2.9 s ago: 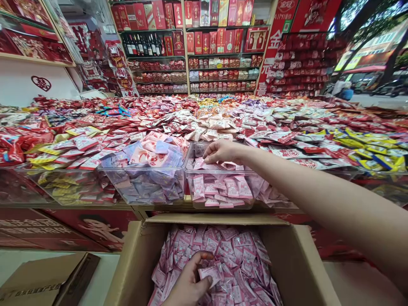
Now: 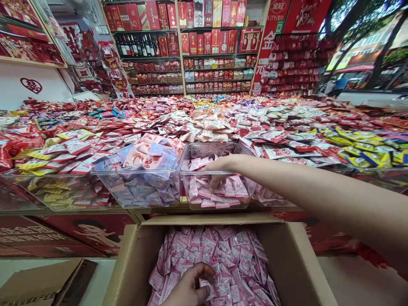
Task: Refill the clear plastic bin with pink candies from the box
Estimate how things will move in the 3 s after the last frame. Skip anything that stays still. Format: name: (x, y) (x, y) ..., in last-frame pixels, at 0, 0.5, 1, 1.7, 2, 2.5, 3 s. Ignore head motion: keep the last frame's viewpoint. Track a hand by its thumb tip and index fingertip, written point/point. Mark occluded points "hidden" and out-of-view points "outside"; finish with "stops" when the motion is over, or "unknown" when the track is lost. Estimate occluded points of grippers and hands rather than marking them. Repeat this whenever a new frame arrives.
pink candy packet: (207, 287) (206, 288) (206, 290) (200, 276) (206, 268) (207, 256) (205, 257)
left hand: (202, 298)/(213, 279) (202, 298)/(213, 280) (203, 300)/(214, 283) (197, 279)/(203, 261) (199, 253)/(196, 248) (204, 256)/(204, 242) (206, 264)/(202, 241)
right hand: (211, 189)/(205, 182) (208, 174)/(204, 169) (212, 185)/(206, 178) (202, 146)/(200, 147) (216, 284)/(208, 253) (223, 262)/(216, 264) (225, 258)/(216, 252)

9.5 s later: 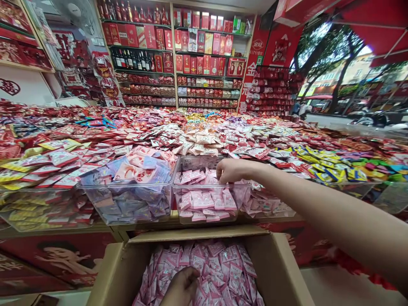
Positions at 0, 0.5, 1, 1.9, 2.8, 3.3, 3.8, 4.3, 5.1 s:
pink candy packet: hidden hidden hidden (204, 257) (210, 261) (209, 263) (218, 244) hidden hidden
pink candy packet: hidden hidden (202, 299) (187, 262) (192, 268) (191, 265) (191, 278) (198, 286) hidden
left hand: (200, 281)/(201, 282) (199, 282)/(201, 281) (204, 299)/(201, 292) (200, 264)/(198, 256) (210, 267)/(209, 260) (205, 262)/(206, 259) (194, 263)/(197, 262) (200, 269)/(195, 263) (187, 259)/(183, 258)
right hand: (225, 183)/(223, 184) (216, 192)/(218, 190) (220, 295)/(210, 275) (210, 269)/(208, 268) (210, 258)/(215, 258) (211, 258)/(214, 255) (229, 247)/(221, 238) (232, 184)/(222, 179) (202, 278)/(202, 274)

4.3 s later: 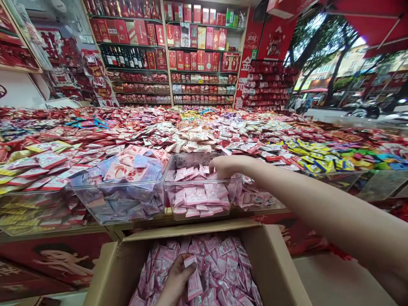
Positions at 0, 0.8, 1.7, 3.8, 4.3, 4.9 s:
pink candy packet: (193, 279) hidden (175, 278) (187, 282) stops
pink candy packet: hidden hidden (192, 260) (200, 269) (198, 266) (201, 262)
left hand: (196, 263)/(191, 258) (183, 254)/(179, 253) (183, 253)/(186, 252) (192, 256)/(189, 255) stops
right hand: (224, 179)/(215, 175) (195, 271)/(195, 267) (196, 262)/(192, 264) unknown

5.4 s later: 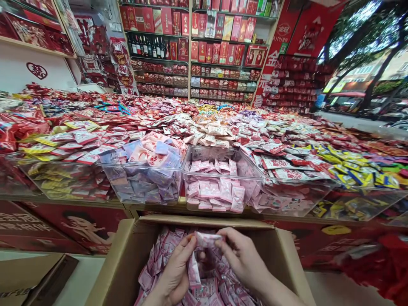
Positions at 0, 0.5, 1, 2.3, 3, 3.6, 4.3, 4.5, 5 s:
pink candy packet: (194, 270) (190, 263) (196, 255) (212, 248) (204, 267) (195, 167) hidden hidden hidden
pink candy packet: (208, 241) (203, 166) (205, 164) hidden hidden hidden hidden hidden hidden
pink candy packet: hidden hidden hidden hidden hidden hidden (207, 271) (203, 249) (209, 250)
left hand: (197, 239)/(196, 235) (192, 239)/(192, 237) (199, 243)/(194, 235) (200, 241)/(209, 235) (195, 240)/(212, 236) (198, 301)/(205, 282) (198, 275)/(197, 275) (200, 253)/(194, 255) (205, 249)/(201, 251)
right hand: (223, 240)/(218, 241) (217, 172)/(214, 174) (209, 160)/(208, 163) (214, 260)/(209, 253) (208, 259)/(211, 242) (200, 169)/(198, 166) (209, 160)/(200, 156) (218, 245)/(206, 236) (218, 251)/(216, 254)

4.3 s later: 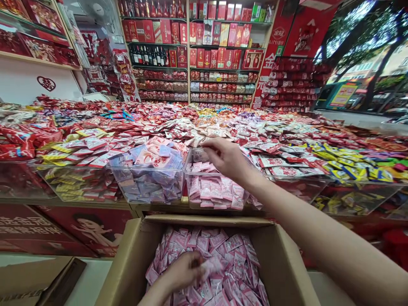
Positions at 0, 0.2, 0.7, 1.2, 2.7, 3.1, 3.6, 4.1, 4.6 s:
pink candy packet: (211, 267) (205, 244) (212, 245) (215, 150) hidden hidden hidden hidden hidden
left hand: (203, 271)/(202, 271) (203, 249)/(198, 251) (208, 245)/(204, 247) (201, 284)/(205, 278) (202, 236)/(199, 236) (202, 236)/(201, 234) (207, 241)/(202, 226) (208, 246)/(203, 231) (199, 241)/(201, 245)
right hand: (208, 160)/(200, 157) (219, 238)/(208, 231) (220, 246)/(219, 249) (224, 149)/(220, 150) (207, 260)/(207, 236) (214, 250)/(214, 256) (214, 251)/(209, 242) (217, 244)/(215, 243) (222, 245)/(216, 248)

